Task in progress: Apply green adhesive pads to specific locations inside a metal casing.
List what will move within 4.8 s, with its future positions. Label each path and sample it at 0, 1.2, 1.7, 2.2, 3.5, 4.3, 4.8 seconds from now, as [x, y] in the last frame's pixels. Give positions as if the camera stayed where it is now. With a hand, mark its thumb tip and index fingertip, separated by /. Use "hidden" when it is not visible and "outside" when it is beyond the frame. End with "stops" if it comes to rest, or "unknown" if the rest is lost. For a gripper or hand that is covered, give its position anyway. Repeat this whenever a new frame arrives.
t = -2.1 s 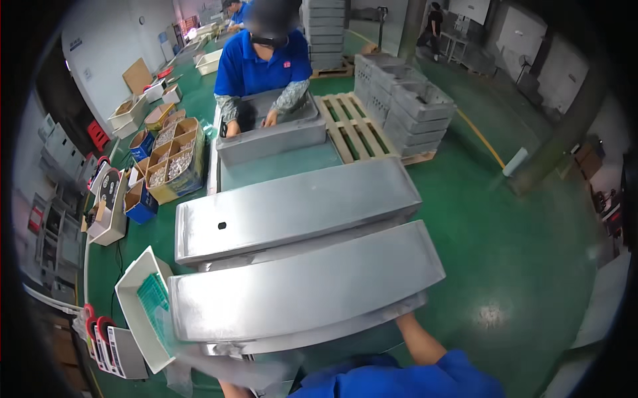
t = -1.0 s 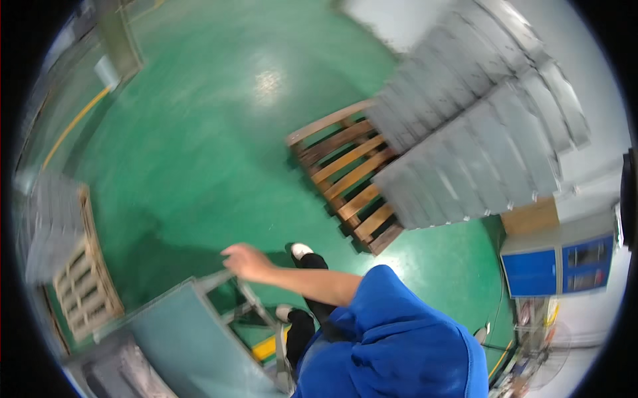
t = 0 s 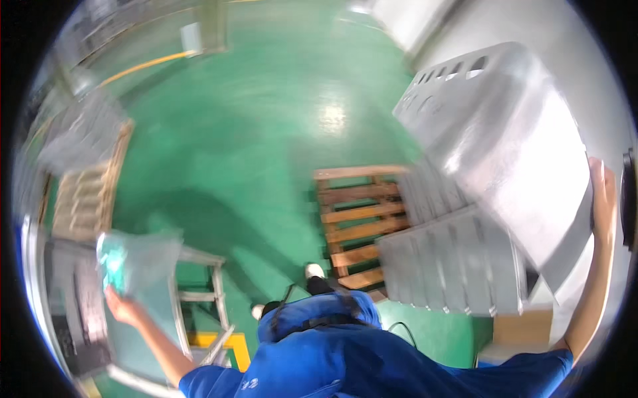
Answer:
silver metal casing: [503, 149] [135, 314] stops
clear sheets of green adhesive pads: [135, 264] [117, 329] [128, 321] [131, 322] [140, 315] [137, 314] [143, 342]
round green adhesive pad: hidden hidden hidden [126, 324] [122, 277] [118, 279] [113, 284]
left hand: [106, 295]/[107, 291] [116, 346]/[118, 347] [127, 328]/[127, 326] [130, 328]/[130, 327] [136, 328]/[141, 328] [133, 329]/[139, 329] [144, 363]/[147, 366]
right hand: [587, 169]/[588, 170] [136, 323]/[126, 313] [120, 319]/[120, 319] [124, 320]/[122, 319] [116, 278]/[117, 276] [116, 273]/[113, 279] [124, 279]/[115, 280]

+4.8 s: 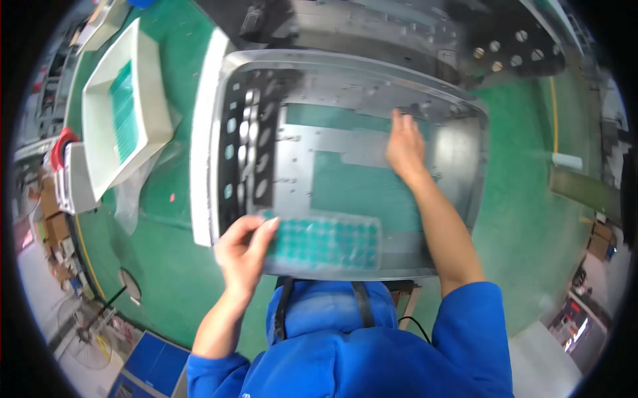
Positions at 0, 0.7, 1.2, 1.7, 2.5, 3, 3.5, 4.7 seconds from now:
clear sheets of green adhesive pads: [321, 244] [334, 240] [332, 241] [337, 246] [333, 234] [319, 231] [322, 230] [324, 245]
round green adhesive pad: hidden hidden hidden [323, 222] [368, 141] [357, 139] stops
left hand: [271, 223]/[267, 227] [304, 224]/[307, 224] [310, 231]/[305, 227] [317, 232]/[314, 226] [303, 210]/[299, 213] [281, 212]/[281, 217] [282, 210]/[281, 215] [301, 232]/[287, 233]
right hand: [398, 137]/[396, 113] [342, 246]/[346, 227] [340, 228]/[338, 208] [329, 226]/[330, 220] [369, 142]/[369, 140] [363, 138]/[361, 138] [363, 137]/[362, 136] [339, 232]/[338, 226]

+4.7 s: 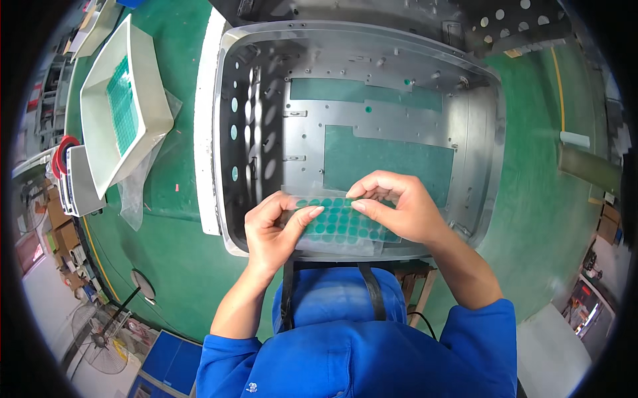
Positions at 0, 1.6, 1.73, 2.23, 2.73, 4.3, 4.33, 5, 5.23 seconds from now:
clear sheets of green adhesive pads: [341, 223] [323, 206] [324, 205] [324, 204] hidden [306, 295] [306, 293] [312, 287] [314, 285]
left hand: [315, 210]/[300, 211] [285, 198]/[278, 197] stops
right hand: [357, 207]/[356, 200] [384, 130]/[384, 131] [383, 131]/[384, 131] [384, 131]/[383, 131] [383, 131]/[384, 129] [318, 167]/[318, 166] [318, 166]/[318, 164] [316, 161]/[317, 160] [316, 161]/[316, 160]

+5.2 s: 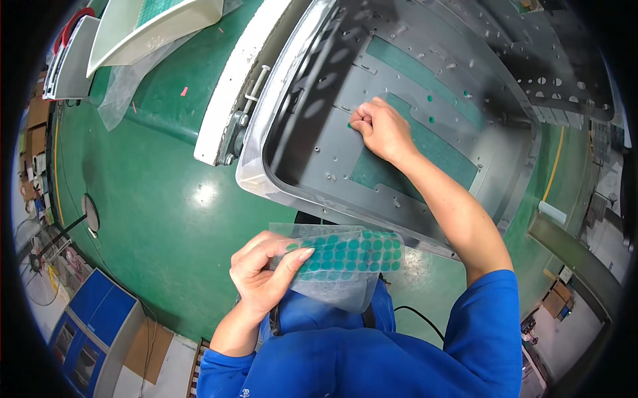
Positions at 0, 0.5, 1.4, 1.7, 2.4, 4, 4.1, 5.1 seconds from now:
clear sheets of green adhesive pads: [342, 256] [343, 255] [371, 272] [344, 260] [319, 263] [482, 192] [520, 185] [472, 140]
round green adhesive pad: hidden hidden [391, 252] [412, 180] [398, 197] hidden hidden hidden
left hand: [307, 251]/[290, 256] [305, 250]/[292, 253] [348, 250]/[339, 251] [296, 243]/[283, 251] [268, 250]/[260, 254] [462, 183]/[472, 165] [501, 168]/[520, 143] [471, 121]/[468, 115]
right hand: [358, 124]/[359, 123] [354, 126]/[360, 122] [390, 245]/[391, 241] [405, 182]/[407, 180] [398, 195]/[399, 198] [496, 170]/[500, 150] [526, 180]/[531, 160] [491, 150]/[496, 150]

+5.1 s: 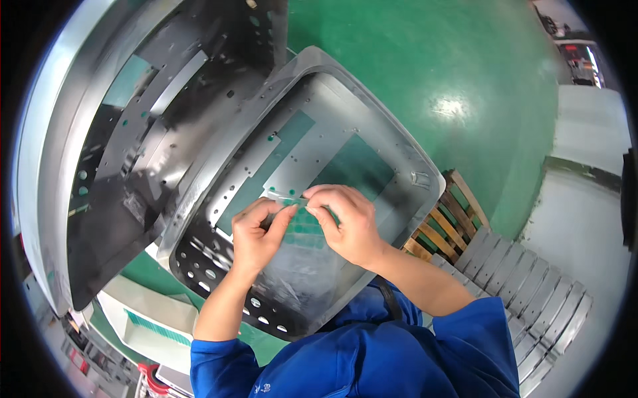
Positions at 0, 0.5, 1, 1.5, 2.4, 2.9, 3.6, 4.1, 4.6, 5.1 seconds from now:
clear sheets of green adhesive pads: [304, 234] [295, 228] [298, 227] [297, 227] [301, 226] [286, 258] [364, 389] [423, 332] [421, 314] [409, 305]
round green adhesive pad: [303, 200] [379, 154] [378, 152] [378, 151] [378, 152] [379, 154] stops
left hand: [290, 211]/[284, 212] [257, 211]/[251, 215] [259, 210]/[253, 214] [258, 208]/[251, 214] [258, 207]/[254, 214] [237, 249]/[236, 255] outside [407, 338]/[402, 337] [405, 320]/[407, 321] [392, 307]/[392, 306]
right hand: [319, 201]/[321, 198] [380, 153]/[381, 152] [377, 153]/[378, 152] [376, 153]/[379, 153] [380, 156]/[382, 155] [363, 164]/[379, 149] [373, 376]/[353, 371] [429, 317]/[423, 314] [426, 295]/[420, 293] [418, 272]/[419, 271]

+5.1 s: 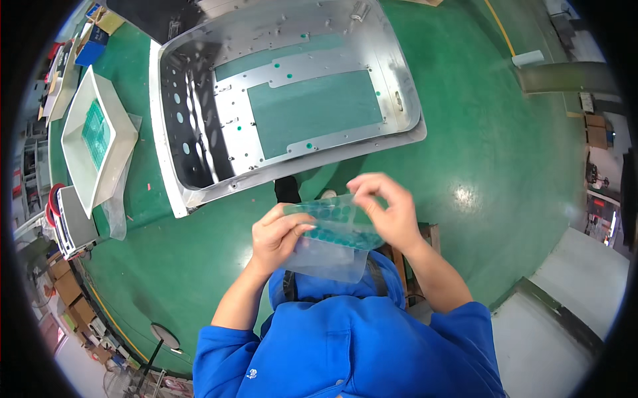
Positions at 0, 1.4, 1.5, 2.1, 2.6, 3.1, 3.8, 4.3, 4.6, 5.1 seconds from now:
clear sheets of green adhesive pads: [329, 236] [320, 221] [318, 221] [286, 248] [233, 245] [218, 246] stops
round green adhesive pad: [351, 196] [376, 144] stops
round green adhesive pad: hidden hidden hidden hidden hidden [226, 226] [249, 185] [251, 183] [249, 182] [244, 183]
left hand: [307, 224]/[308, 219] [290, 214]/[291, 211] [286, 213]/[287, 211] [274, 258]/[272, 252] [222, 247]/[219, 241] [209, 238]/[207, 232] [208, 238]/[209, 235] [210, 239]/[210, 236] [210, 240]/[210, 236] [203, 238]/[203, 234]
right hand: [360, 196]/[362, 195] [384, 148]/[386, 143] [384, 154]/[386, 142] [303, 237]/[295, 228] [246, 229]/[244, 221] [235, 230]/[230, 226] [254, 187]/[256, 183] [255, 185]/[258, 183] [252, 186]/[256, 183] [252, 201]/[245, 182]

